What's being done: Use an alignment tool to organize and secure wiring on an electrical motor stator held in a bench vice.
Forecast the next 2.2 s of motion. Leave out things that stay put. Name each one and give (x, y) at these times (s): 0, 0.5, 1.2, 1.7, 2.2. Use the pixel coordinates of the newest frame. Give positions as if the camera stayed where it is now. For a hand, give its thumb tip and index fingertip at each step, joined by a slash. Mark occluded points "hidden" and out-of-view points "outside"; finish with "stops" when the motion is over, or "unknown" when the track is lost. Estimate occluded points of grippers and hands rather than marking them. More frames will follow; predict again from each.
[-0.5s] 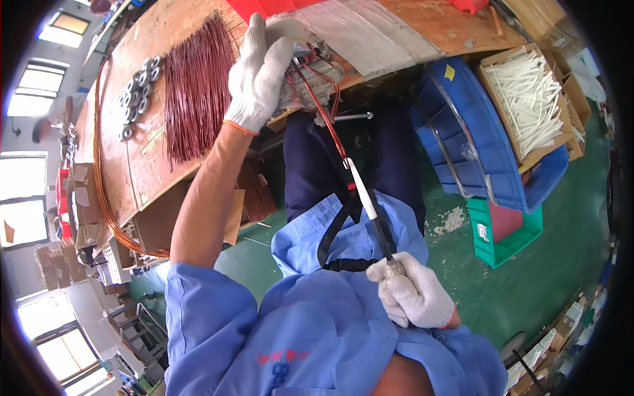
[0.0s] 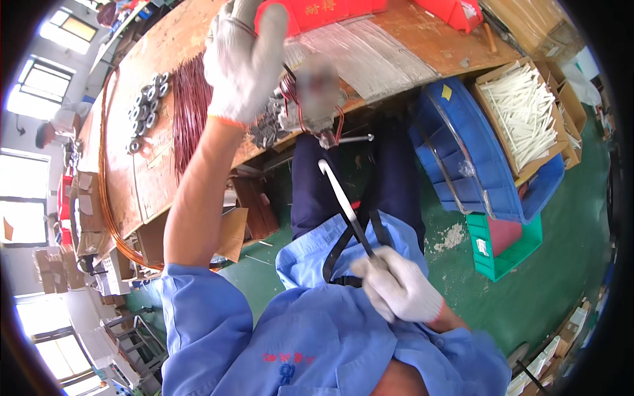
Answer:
left hand: (281, 21)/outside (291, 44)/(289, 39) (289, 84)/(295, 34) (287, 25)/(266, 12) (293, 62)/(300, 63)
right hand: (366, 268)/(358, 271) (331, 156)/(318, 170) (372, 246)/(354, 262) (329, 182)/(311, 199) (330, 171)/(314, 194)

